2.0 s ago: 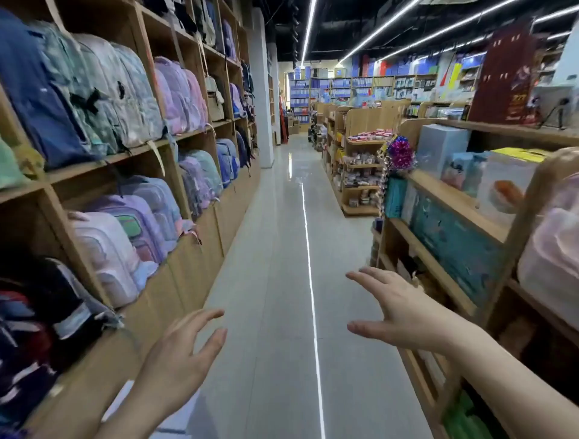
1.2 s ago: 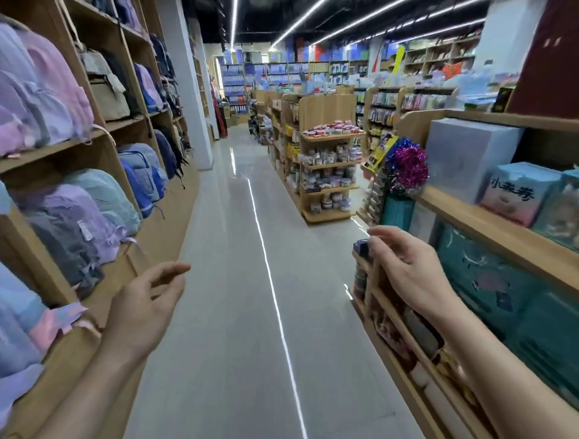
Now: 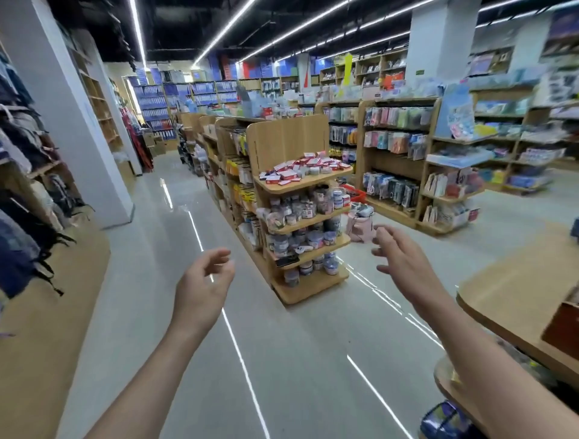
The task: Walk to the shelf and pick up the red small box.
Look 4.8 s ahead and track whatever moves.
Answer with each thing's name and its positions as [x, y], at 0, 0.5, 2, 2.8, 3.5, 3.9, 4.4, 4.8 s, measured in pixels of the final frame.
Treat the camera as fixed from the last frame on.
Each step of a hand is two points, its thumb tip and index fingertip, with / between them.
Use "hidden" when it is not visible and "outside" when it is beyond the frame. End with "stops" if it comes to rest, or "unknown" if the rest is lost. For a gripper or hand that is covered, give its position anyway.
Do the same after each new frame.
red and white staple box: hidden hidden [313, 159] [313, 162] [315, 159] [317, 156] [313, 150] [302, 148]
left hand: [234, 261]/[234, 251] [288, 166]/[290, 163] [310, 157]/[308, 150] [309, 162]/[296, 154] [310, 156]/[300, 149] [317, 158]/[306, 154] [313, 157]/[307, 147] [304, 150]/[298, 147]
right hand: [379, 227]/[369, 224] [328, 145]/[328, 144] [312, 162]/[313, 158] [312, 165]/[313, 158] [313, 164]/[315, 156] [315, 158]/[314, 153] [314, 154]/[313, 147] [303, 146]/[303, 145]

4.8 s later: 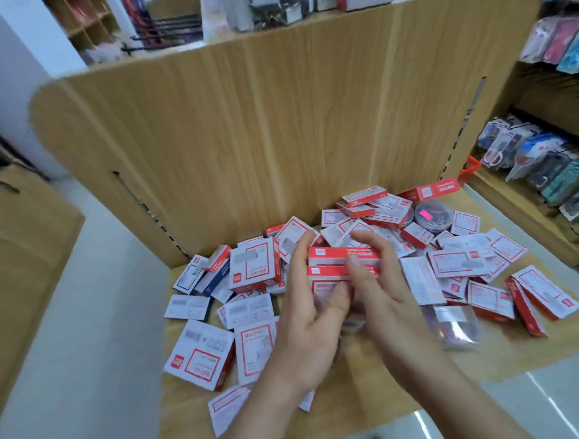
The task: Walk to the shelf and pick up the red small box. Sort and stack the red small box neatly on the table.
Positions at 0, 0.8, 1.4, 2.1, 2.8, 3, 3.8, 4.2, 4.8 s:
red and white staple box: [337, 279] [245, 275] [247, 308] [208, 336] [218, 328] [241, 309] [255, 272] [186, 247] [169, 270]
red and white staple box: [342, 254] [240, 312] [243, 350] [228, 332] [238, 321] [256, 305] [245, 242] [178, 222] [154, 253]
red and white staple box: [255, 350] [255, 350] [255, 350] [263, 357] [260, 312] [269, 300] [262, 234] [186, 213] [165, 243]
left hand: [348, 282]/[319, 233] [202, 285]/[198, 260] [254, 365]/[213, 277] [217, 378]/[205, 296] [236, 368]/[223, 290] [251, 339]/[235, 272] [199, 267]/[204, 249] [218, 287]/[220, 270] [180, 302]/[175, 269]
right hand: [348, 254]/[347, 234] [253, 258]/[245, 256] [255, 292]/[243, 281] [274, 384]/[256, 322] [248, 360]/[225, 272] [246, 356]/[229, 266] [249, 295]/[244, 243] [180, 262]/[184, 216] [166, 284]/[159, 243]

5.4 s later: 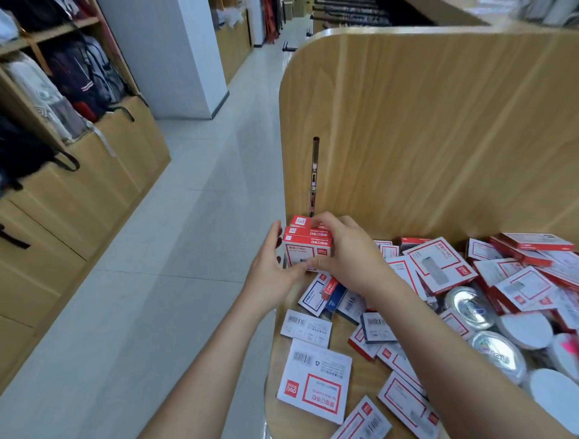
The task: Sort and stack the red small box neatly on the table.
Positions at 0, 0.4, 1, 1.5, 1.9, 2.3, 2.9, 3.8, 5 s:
red and white staple box: [306, 252] [304, 251] [308, 252] [304, 250] [299, 252] [303, 262] [290, 240] [302, 240] [303, 262]
red and white staple box: [306, 233] [304, 232] [309, 232] [304, 230] [305, 245] stops
red and white staple box: [440, 265] [440, 265] [440, 265] [440, 265] [440, 265] [431, 258] [318, 254] [303, 255] [301, 278]
red and white staple box: [405, 276] [405, 276] [405, 276] [405, 276] [405, 276] [405, 276] [405, 276] [405, 276] [395, 284]
left hand: [312, 261]/[285, 221] [297, 255]/[290, 224] [302, 252]/[291, 224] [296, 254]/[280, 221] [297, 254]/[274, 223] [304, 267]/[297, 234] [289, 249]/[289, 230] [310, 268]/[290, 213] [315, 268]/[317, 237]
right hand: [304, 262]/[310, 222] [310, 255]/[323, 219] [320, 274]/[333, 257] [317, 253]/[326, 230] [328, 258]/[337, 258] [417, 268]/[448, 253] [319, 254]/[307, 235] [309, 308]/[310, 306] [375, 308]/[373, 253]

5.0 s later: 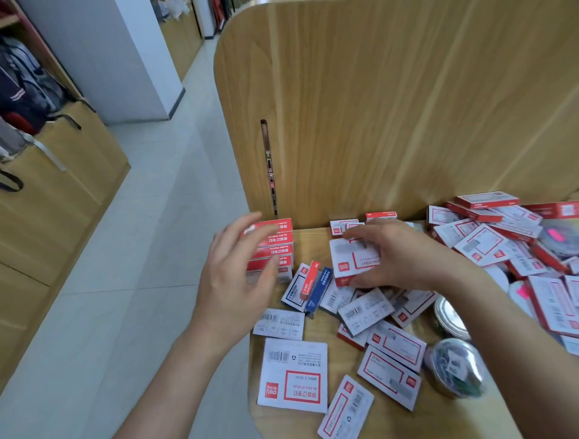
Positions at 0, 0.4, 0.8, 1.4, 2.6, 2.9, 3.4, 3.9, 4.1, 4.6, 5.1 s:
red and white staple box: [355, 258] [331, 231] [283, 182] [264, 193] [266, 212] stops
red and white staple box: hidden hidden hidden hidden hidden hidden [468, 253] [468, 253] [468, 253] [468, 253] [491, 274]
round clear tub of colored paper clips: [455, 367] [455, 367] [455, 367] [455, 367] [455, 367] [455, 367] [466, 383] outside outside outside [541, 339]
small flat red and white box: [482, 245] [482, 245] [482, 245] [482, 245] [482, 245] [482, 245] [482, 245] [482, 245] [482, 245] [489, 237] [544, 269]
left hand: [281, 255]/[277, 223] [326, 237]/[302, 204] [284, 201]/[275, 165] [247, 194]/[250, 178] [252, 220]/[255, 209] [256, 239]/[249, 209] [373, 336]/[373, 311] [426, 336]/[425, 299] [490, 313]/[483, 281] [508, 269]/[482, 219] outside/[531, 248]
right hand: [346, 286]/[340, 232] [306, 274]/[319, 192] [280, 204]/[281, 156] [275, 199]/[278, 182] [283, 226]/[285, 217] [370, 289]/[357, 249] [446, 401]/[425, 336] [506, 363]/[527, 294] outside [563, 373]/[549, 305] [562, 257]/[525, 243]

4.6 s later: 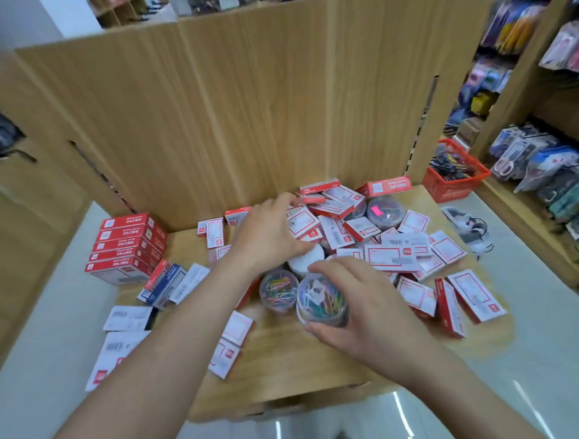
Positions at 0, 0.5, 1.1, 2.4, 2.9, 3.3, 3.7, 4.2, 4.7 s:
red and white staple box: [310, 234] [305, 252] [363, 226] [380, 178] [367, 174] [330, 187] [356, 180] [274, 176] [151, 247]
red and white staple box: hidden hidden hidden [314, 193] [311, 195] [296, 168] [270, 168] [238, 184] [127, 218]
small flat red and white box: [300, 220] [276, 241] [286, 253] stops
left hand: [316, 246]/[298, 205] [304, 275]/[283, 225] [299, 260]/[287, 238] [316, 189]/[319, 171] [303, 192]/[324, 171] [329, 174]/[327, 166] [268, 168]/[276, 137] [229, 160]/[230, 155] [104, 210]/[100, 179]
right hand: [308, 327]/[309, 272] [302, 229]/[289, 221] [364, 231]/[357, 209] [404, 174]/[396, 165] [387, 185]/[385, 159] [363, 194]/[369, 168] [371, 182]/[369, 159] [272, 177]/[252, 164] [100, 222]/[107, 201]

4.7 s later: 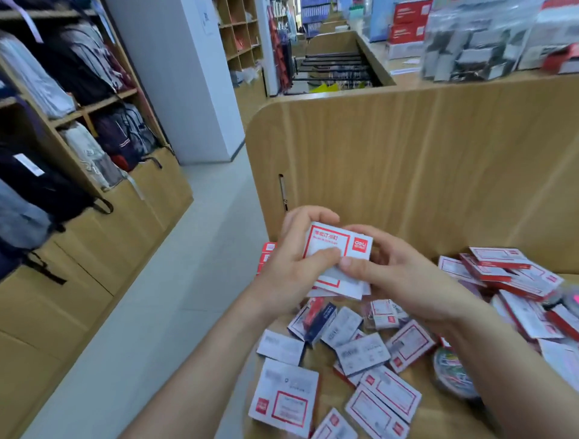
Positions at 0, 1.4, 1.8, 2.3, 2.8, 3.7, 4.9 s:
red and white staple box: [348, 290] [266, 293] [270, 296] stops
red and white staple box: [337, 258] [254, 311] [256, 313] [260, 312] [260, 311] [245, 326] [245, 326]
red and white staple box: [285, 396] [285, 396] [285, 396] [285, 396] [285, 396] [281, 387] [252, 333]
left hand: [341, 251]/[342, 221] [267, 320]/[262, 285] [270, 319]/[264, 284] [281, 320]/[263, 268] [284, 317]/[275, 268] [267, 416]/[277, 347] [239, 350]/[237, 315]
right hand: [340, 263]/[328, 240] [300, 324]/[307, 327] [301, 323]/[298, 314] [282, 276]/[286, 268] [288, 272]/[289, 260] [290, 425]/[285, 378] [282, 347]/[279, 318]

